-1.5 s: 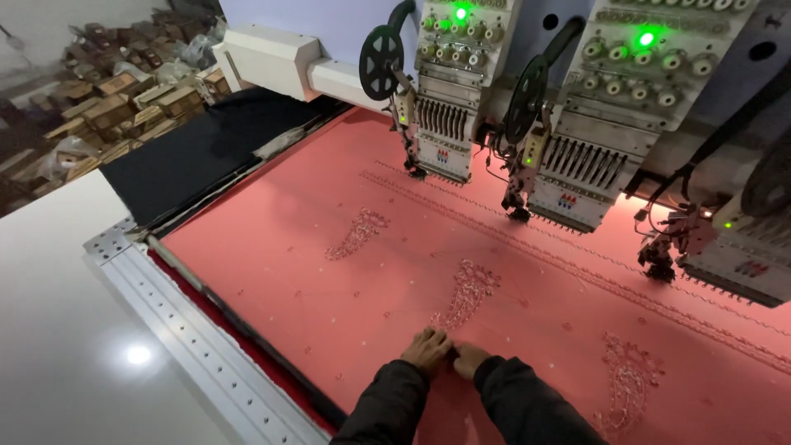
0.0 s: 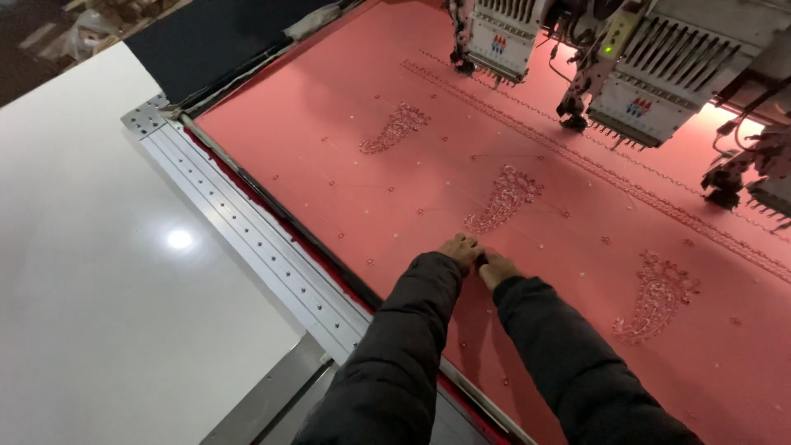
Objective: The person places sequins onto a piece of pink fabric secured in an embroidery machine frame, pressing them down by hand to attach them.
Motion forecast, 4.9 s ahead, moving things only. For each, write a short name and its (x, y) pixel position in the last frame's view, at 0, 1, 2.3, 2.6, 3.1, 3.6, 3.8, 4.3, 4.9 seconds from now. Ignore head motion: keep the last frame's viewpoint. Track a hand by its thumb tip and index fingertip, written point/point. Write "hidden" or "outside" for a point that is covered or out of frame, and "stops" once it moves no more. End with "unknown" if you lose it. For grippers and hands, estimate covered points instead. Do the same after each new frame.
left hand: (471, 259)/(479, 249) (480, 281)/(483, 265) (427, 232)/(432, 224) (432, 235)/(436, 221) (443, 241)/(442, 249) (457, 241)/(452, 244) (475, 263)/(478, 257) (475, 241)/(471, 237) (483, 240)/(485, 245)
right hand: (481, 255)/(483, 249) (486, 278)/(479, 280) (438, 246)/(448, 243) (440, 242)/(447, 236) (446, 250)/(448, 267) (502, 244)/(493, 246) (507, 228)/(499, 223) (498, 246)/(516, 235) (502, 243)/(502, 243)

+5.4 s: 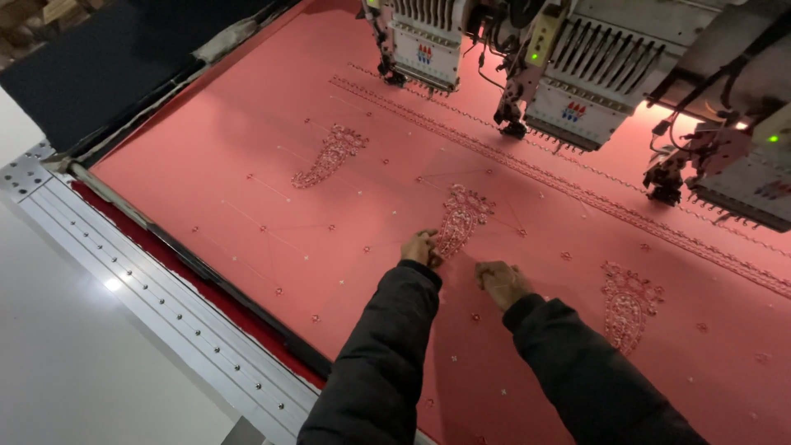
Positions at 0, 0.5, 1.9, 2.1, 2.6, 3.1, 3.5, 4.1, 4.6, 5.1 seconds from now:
left hand: (426, 236)/(435, 232) (410, 249)/(419, 247) (418, 237)/(408, 224) (424, 262)/(409, 242) (408, 251)/(414, 251) (427, 275)/(435, 279) (389, 275)/(371, 266) (352, 255)/(344, 251) (375, 250)/(368, 243) (385, 245)/(375, 238)
right hand: (486, 274)/(478, 284) (433, 271)/(456, 274) (494, 233)/(493, 228) (455, 255)/(467, 227) (477, 248)/(470, 246) (459, 289)/(448, 303) (402, 235)/(399, 226) (391, 240)/(389, 232) (380, 234)/(384, 227) (396, 232)/(370, 219)

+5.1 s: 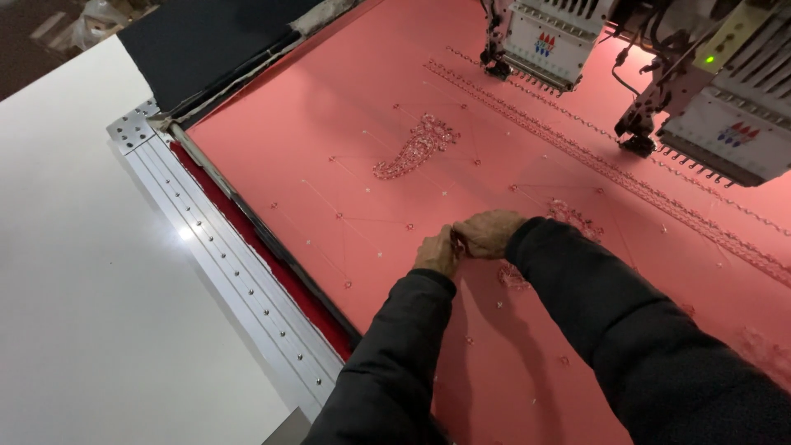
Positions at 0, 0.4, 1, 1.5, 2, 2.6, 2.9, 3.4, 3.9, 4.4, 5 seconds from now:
bunch of thin pink threads: hidden hidden (498, 268) (481, 264) (462, 264) (486, 255) (489, 253) (503, 265) (458, 265) (485, 285) (615, 295)
left hand: (460, 252)/(451, 244) (462, 261)/(459, 260) (451, 262)/(441, 254) (444, 249)/(444, 252) (441, 253)/(437, 244) (443, 253)/(439, 253) (443, 255)/(441, 257) (447, 261)/(449, 258) (438, 255)/(435, 259) (453, 270)/(451, 270) (599, 301)/(596, 302)
right hand: (475, 241)/(448, 221) (483, 275)/(462, 259) (498, 258)/(493, 264) (477, 258)/(474, 254) (453, 249)/(450, 254) (482, 240)/(478, 246) (486, 237)/(483, 244) (501, 246)/(499, 250) (454, 255)/(444, 254) (465, 273)/(461, 270) (640, 298)/(627, 297)

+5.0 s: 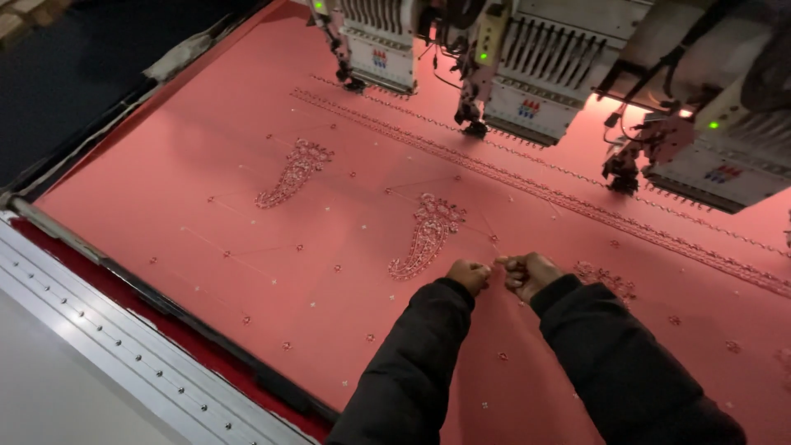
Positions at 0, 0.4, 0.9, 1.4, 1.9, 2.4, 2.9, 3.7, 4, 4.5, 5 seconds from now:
bunch of thin pink threads: (499, 263) (491, 268) (482, 264) (512, 261) (463, 231) (448, 229) (454, 229) (485, 266) (512, 220) (476, 221) (483, 230)
left hand: (491, 272)/(491, 273) (482, 270)/(479, 276) (464, 254)/(460, 251) (445, 248)/(444, 235) (438, 253)/(441, 241) (437, 246)/(429, 230) (424, 230)/(428, 215) (450, 280)/(463, 268) (441, 221)/(447, 211) (450, 247)/(465, 206) (467, 224)/(477, 213)
right hand: (514, 260)/(504, 262) (496, 256)/(494, 260) (495, 267)/(481, 262) (523, 265)/(516, 262) (465, 241)/(471, 234) (453, 230)/(444, 234) (456, 230)/(446, 228) (496, 269)/(481, 279) (512, 217)/(514, 225) (476, 221)/(480, 225) (484, 223)/(485, 225)

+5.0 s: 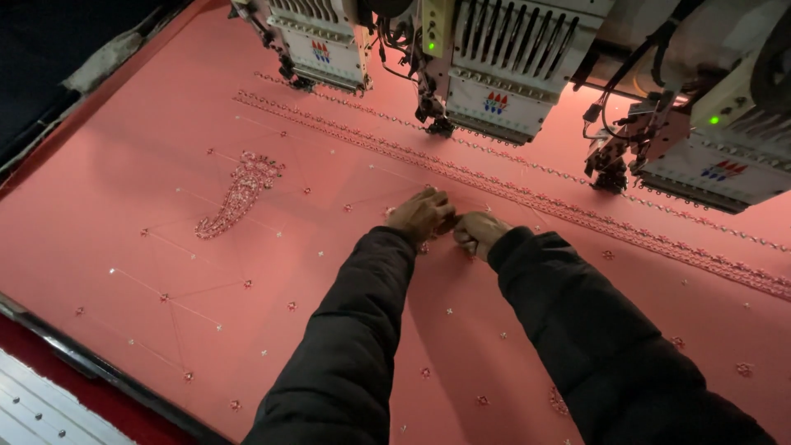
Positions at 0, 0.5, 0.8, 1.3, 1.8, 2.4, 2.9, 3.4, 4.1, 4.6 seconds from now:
bunch of thin pink threads: (459, 234) (462, 261) (492, 209) (450, 202) (448, 205) (462, 217) (444, 219) (410, 184) (416, 167) (442, 203)
left hand: (443, 224)/(453, 212) (438, 253)/(453, 252) (438, 240)/(435, 221) (433, 217)/(429, 187) (432, 213)/(425, 184) (419, 229)/(432, 197) (407, 217)/(381, 195) (414, 202)/(403, 188) (403, 207)/(406, 212) (337, 200)/(347, 198)
right hand: (460, 226)/(460, 229) (473, 269)/(468, 269) (487, 210)/(485, 207) (446, 205)/(455, 195) (434, 213)/(450, 203) (457, 214)/(463, 223) (455, 209)/(438, 214) (407, 176)/(415, 178) (420, 161)/(416, 170) (449, 196)/(461, 198)

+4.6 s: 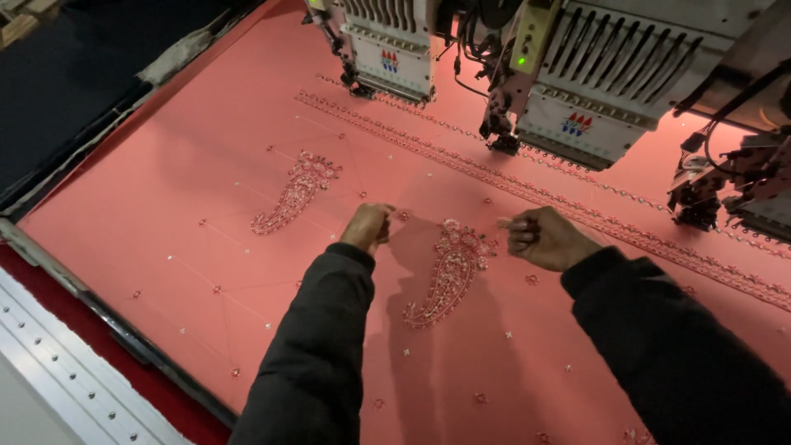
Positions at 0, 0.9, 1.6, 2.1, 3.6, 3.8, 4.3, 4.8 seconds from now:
bunch of thin pink threads: (503, 226) (459, 231) (491, 260) (475, 305) (460, 329) (451, 333) (442, 326) (477, 340)
left hand: (388, 212)/(396, 211) (434, 192)/(405, 174) (405, 226)/(404, 231) (440, 341)/(459, 331) (442, 306)/(464, 303) (452, 323)/(464, 307) (417, 305)/(425, 298) (440, 235)/(435, 236)
right hand: (512, 220)/(525, 223) (467, 215)/(458, 220) (503, 254)/(494, 256) (489, 299)/(474, 296) (457, 306)/(443, 293) (450, 320)/(443, 298) (460, 363)/(442, 334) (487, 264)/(471, 265)

